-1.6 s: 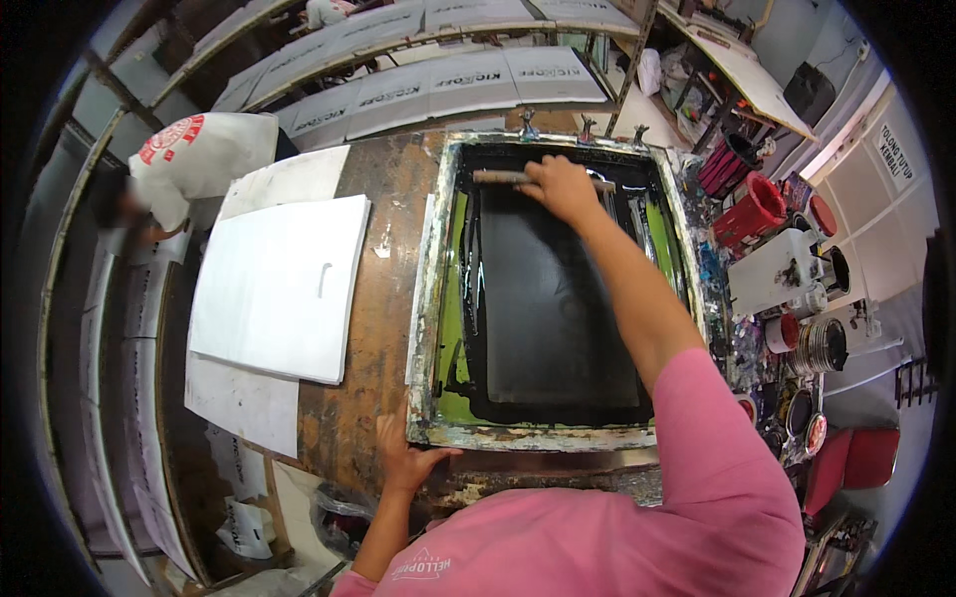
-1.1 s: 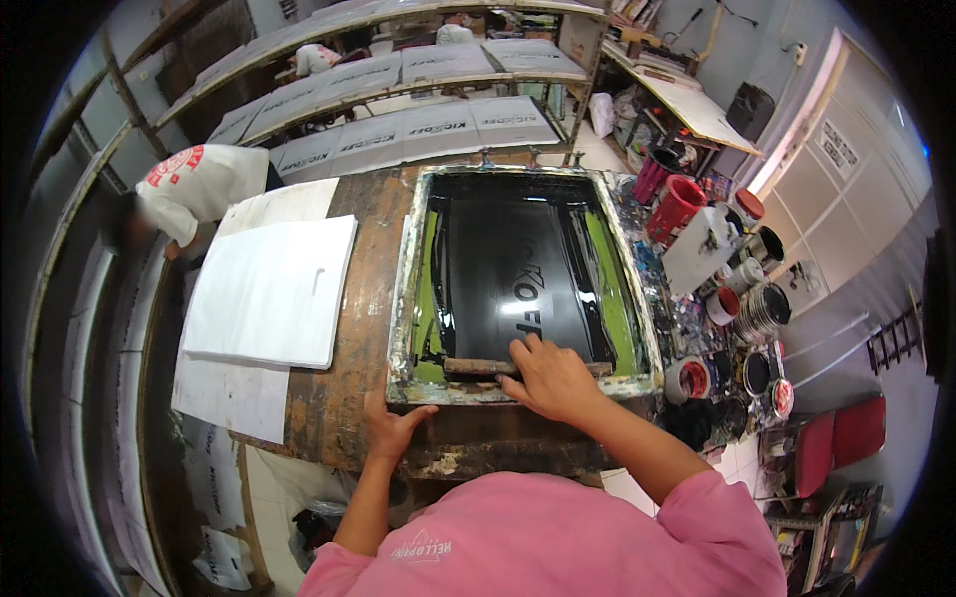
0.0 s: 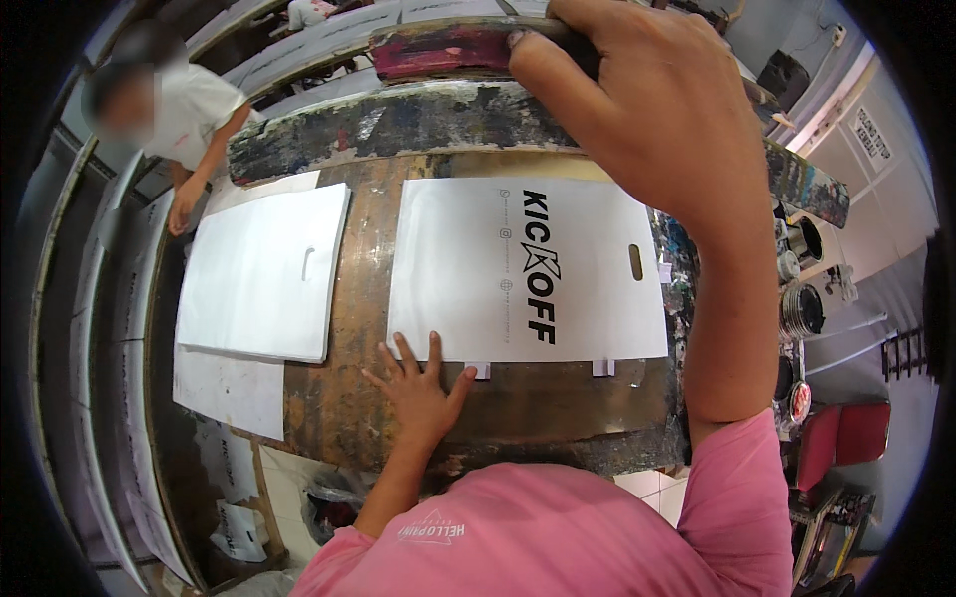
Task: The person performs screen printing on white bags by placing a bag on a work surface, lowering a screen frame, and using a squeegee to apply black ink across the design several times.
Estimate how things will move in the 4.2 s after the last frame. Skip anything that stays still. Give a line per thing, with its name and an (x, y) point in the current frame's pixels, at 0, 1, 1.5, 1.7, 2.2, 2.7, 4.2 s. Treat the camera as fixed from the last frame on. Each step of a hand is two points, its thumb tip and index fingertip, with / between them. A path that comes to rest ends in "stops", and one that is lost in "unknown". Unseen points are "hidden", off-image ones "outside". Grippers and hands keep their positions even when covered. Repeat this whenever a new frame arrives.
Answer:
wooden squeegee: (545, 54) (550, 49) (570, 57) (574, 56) (574, 64) (579, 69) (574, 73)
screen printing frame: (530, 122) (537, 117) (550, 120) (559, 121) (564, 128) (566, 132) (562, 139)
white plastic bag: (526, 272) (515, 288) (533, 284) (537, 287) (536, 280) (536, 283) (535, 291)
left hand: (477, 378)/(410, 336) (426, 297)/(421, 275) (421, 301)/(425, 301) (467, 336)/(437, 308) (482, 338)/(463, 315) (468, 324)/(458, 309) (410, 307)/(404, 313)
right hand: (532, 38)/(582, 69) (531, 47)/(571, 44) (525, 49)/(570, 48) (524, 54)/(567, 50) (535, 39)/(576, 69) (519, 58)/(564, 43) (526, 67)/(570, 56)

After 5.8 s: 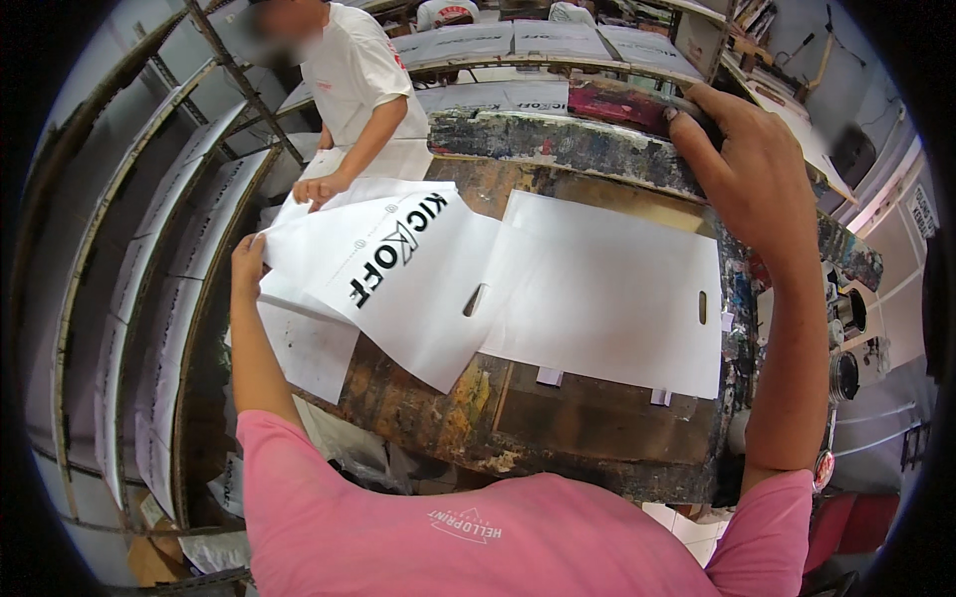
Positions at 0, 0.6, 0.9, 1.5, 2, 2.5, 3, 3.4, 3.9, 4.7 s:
wooden squeegee: (680, 116) (691, 139) (671, 216) (694, 134) (624, 76) (628, 277) (615, 370) (607, 384) (603, 325) (613, 233)
screen printing frame: (650, 161) (680, 185) (660, 240) (691, 186) (697, 181) (664, 185) (631, 299) (615, 295) (610, 299) (608, 299)
white plastic bag: (391, 269) (252, 182) (252, 182) (252, 182) (252, 182) hidden hidden hidden hidden hidden
left hand: (260, 233)/(266, 235) (352, 296)/(346, 280) (470, 289)/(427, 224) (620, 419)/(614, 347) (623, 431)/(622, 359) (601, 352)/(571, 291) (510, 396)/(482, 342) (512, 421)/(473, 355) (505, 432)/(468, 364) (508, 428)/(462, 359)
right hand: (679, 116)/(700, 114) (666, 129)/(689, 126) (650, 231)/(677, 214) (672, 111)/(692, 137) (678, 78)/(714, 142) (674, 98)/(700, 123) (609, 376)/(612, 341) (602, 400)/(595, 372) (589, 345)/(592, 308) (590, 237)/(606, 226)

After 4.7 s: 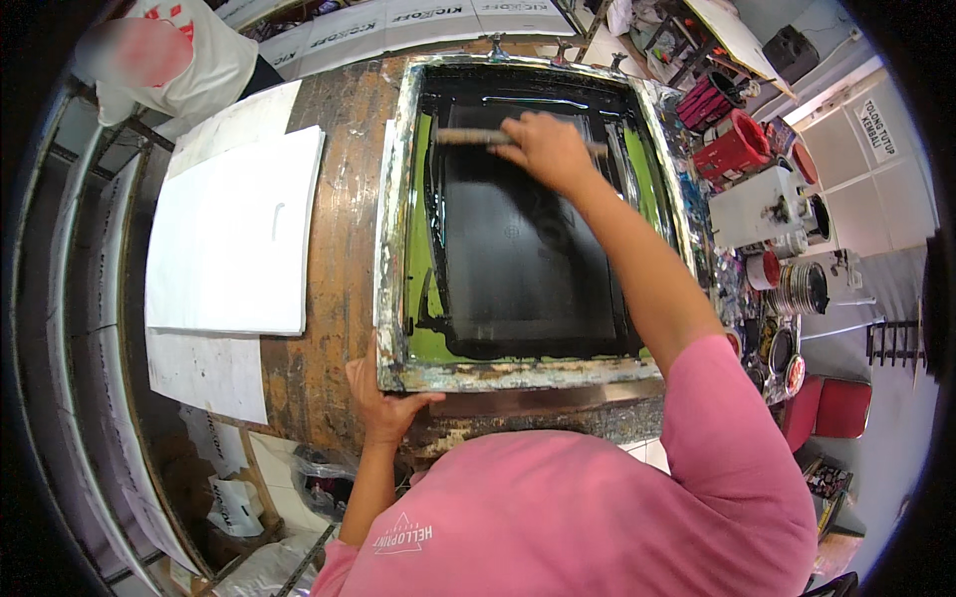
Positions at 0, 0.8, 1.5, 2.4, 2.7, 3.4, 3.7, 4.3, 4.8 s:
wooden squeegee: (523, 142) (649, 172) hidden (668, 62) (573, 337) (522, 163) (511, 85) (550, 324) (650, 160)
screen printing frame: (530, 224) (618, 246) (622, 46) (655, 156) (562, 227) (528, 228) (526, 226) (544, 220) (614, 225)
white plastic bag: (528, 222) (528, 222) (543, 207) (279, 263) (242, 267) (242, 267) (242, 267) (242, 267) hidden
left hand: (447, 400)/(373, 335) (441, 313)/(334, 241) (445, 262)/(417, 227) (232, 261)/(198, 220) (440, 380)/(385, 308) (441, 402)/(385, 349) (448, 406)/(381, 342) (435, 376)/(374, 325) (449, 320)/(368, 262)
right hand: (495, 152)/(513, 135) (596, 178)/(644, 117) outside/(712, 26) (633, 47)/(680, 12) (544, 349)/(556, 291) (500, 180)/(508, 156) (493, 93)/(507, 84) (520, 335)/(539, 307) (597, 174)/(642, 123)

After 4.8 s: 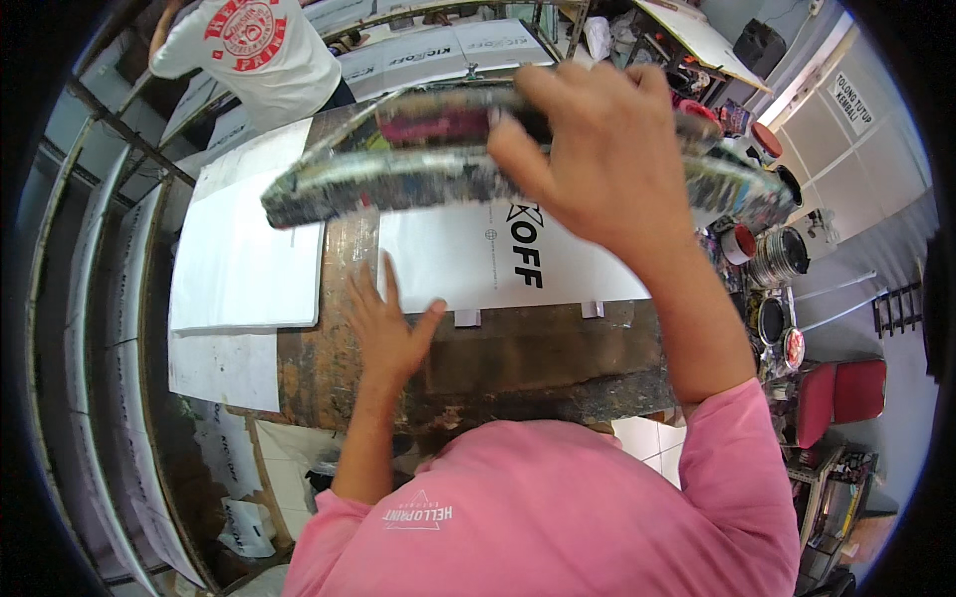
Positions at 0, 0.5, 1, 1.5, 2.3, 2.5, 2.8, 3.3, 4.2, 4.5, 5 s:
wooden squeegee: (538, 119) (509, 78) (476, 38) (441, 0) (533, 159) (544, 295) (528, 332) (500, 135) (546, 304) (551, 120) (476, 5)
screen printing frame: (523, 167) (471, 44) (461, 38) (512, 52) (524, 185) (522, 208) (517, 219) (509, 224) (528, 210) (528, 167) (483, 52)
white plastic bag: (515, 251) (501, 189) (467, 205) (306, 242) (259, 179) (259, 179) (259, 179) (259, 179) hidden hidden hidden
left hand: (440, 304)/(372, 257) (464, 302)/(416, 266) (318, 267)/(302, 246) (213, 274)/(193, 271) (352, 282)/(288, 213) (428, 347)/(384, 303) (438, 374)/(390, 328) (441, 384)/(391, 350) (421, 343)/(355, 297) (419, 283)/(340, 236) (472, 336)/(408, 294)
right hand: (500, 134)/(530, 98) outside outside outside/(548, 18) (500, 172)/(531, 92) (516, 312)/(524, 266) (512, 353)/(511, 317) (478, 145)/(491, 133) (518, 317)/(536, 286) (514, 126)/(544, 99) outside/(560, 14)

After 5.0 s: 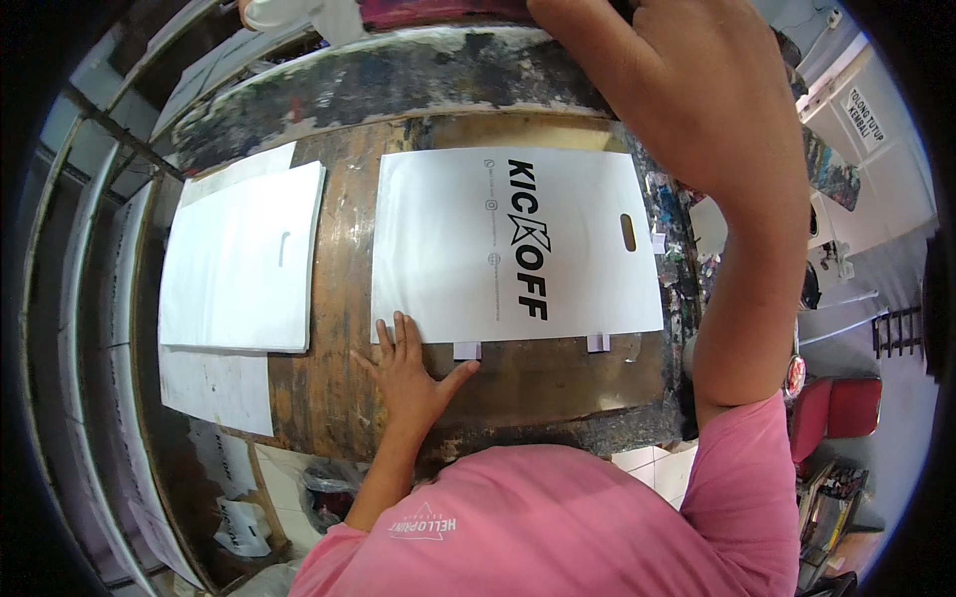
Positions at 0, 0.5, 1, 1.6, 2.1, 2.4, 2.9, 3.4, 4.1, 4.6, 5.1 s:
wooden squeegee: (500, 9) outside (564, 10) (590, 53) (531, 368) (519, 311) (499, 121) (528, 288) (594, 132) (559, 14) (587, 38)
screen printing frame: (508, 78) (560, 74) (562, 84) (552, 127) (527, 238) (517, 243) (515, 240) (526, 233) (570, 200) (523, 95) (570, 115)
white plastic bag: (517, 243) (521, 244) (480, 244) (275, 269) (260, 190) (260, 190) (260, 190) (260, 190) hidden hidden hidden
left hand: (471, 364)/(405, 317) (476, 335)/(420, 294) (342, 302)/(314, 276) (270, 298)/(235, 256) (431, 395)/(384, 357) (437, 409)/(383, 356) (437, 420)/(381, 365) (432, 402)/(370, 347) (456, 346)/(389, 298) (481, 374)/(413, 318) (487, 347)/(423, 303)
right hand: outside/(615, 32) outside/(605, 35) outside/(591, 37) (534, 15)/outside (512, 387)/(516, 353) (502, 338)/(501, 298) (473, 132)/(490, 123) (496, 302)/(517, 279) (532, 135)/(583, 111) (551, 6)/(621, 43) (532, 20)/(582, 15)

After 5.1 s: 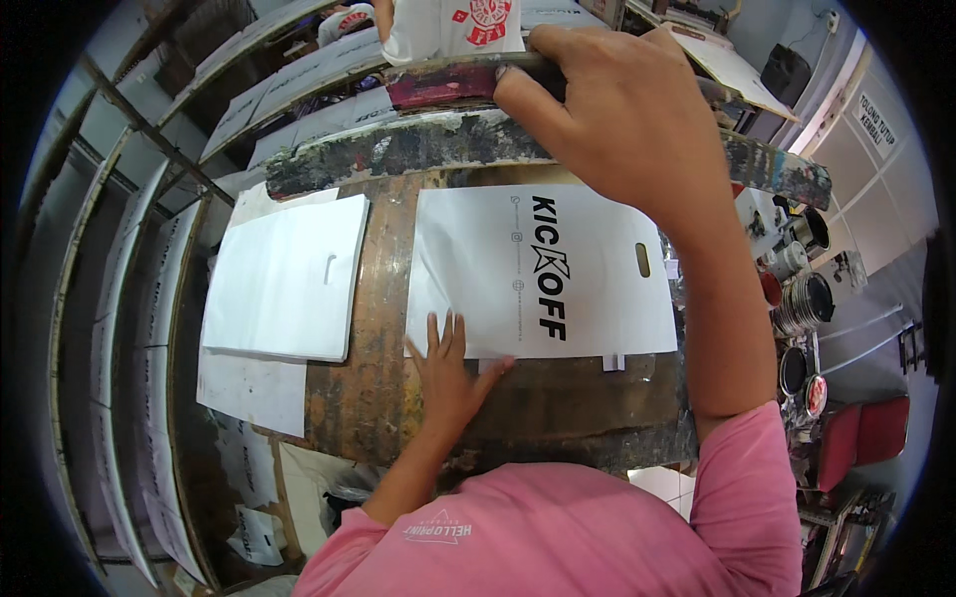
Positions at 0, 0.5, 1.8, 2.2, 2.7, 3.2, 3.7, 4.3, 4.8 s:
wooden squeegee: (553, 82) (547, 91) (549, 375) (534, 229) (534, 177) (560, 346) (571, 150) (562, 105) (557, 88)
screen printing frame: (545, 142) (536, 151) (543, 260) (541, 267) (543, 263) (551, 254) (551, 200) (561, 156) (547, 147)
white plastic bag: (541, 270) (467, 271) (303, 277) (303, 277) (303, 277) (303, 277) hidden hidden hidden
white plastic bag: hidden (415, 271) (415, 271) (415, 271) (415, 271) (415, 271) (415, 271) (537, 281) (497, 272)
left hand: (508, 358)/(453, 317) (335, 307)/(325, 290) (461, 407)/(421, 364) (458, 422)/(416, 375) (460, 420)/(407, 368) (440, 377)/(382, 335) (492, 370)/(437, 330) (489, 332)/(448, 300) (370, 310)/(354, 286)
right hand: (507, 76)/(552, 63) (526, 90)/(567, 78) (532, 400)/(535, 368) (518, 246)/(521, 221) (510, 186)/(524, 173) (531, 366)/(550, 334) (535, 160)/(570, 134) (517, 109)/(565, 97) (519, 95)/(562, 83)

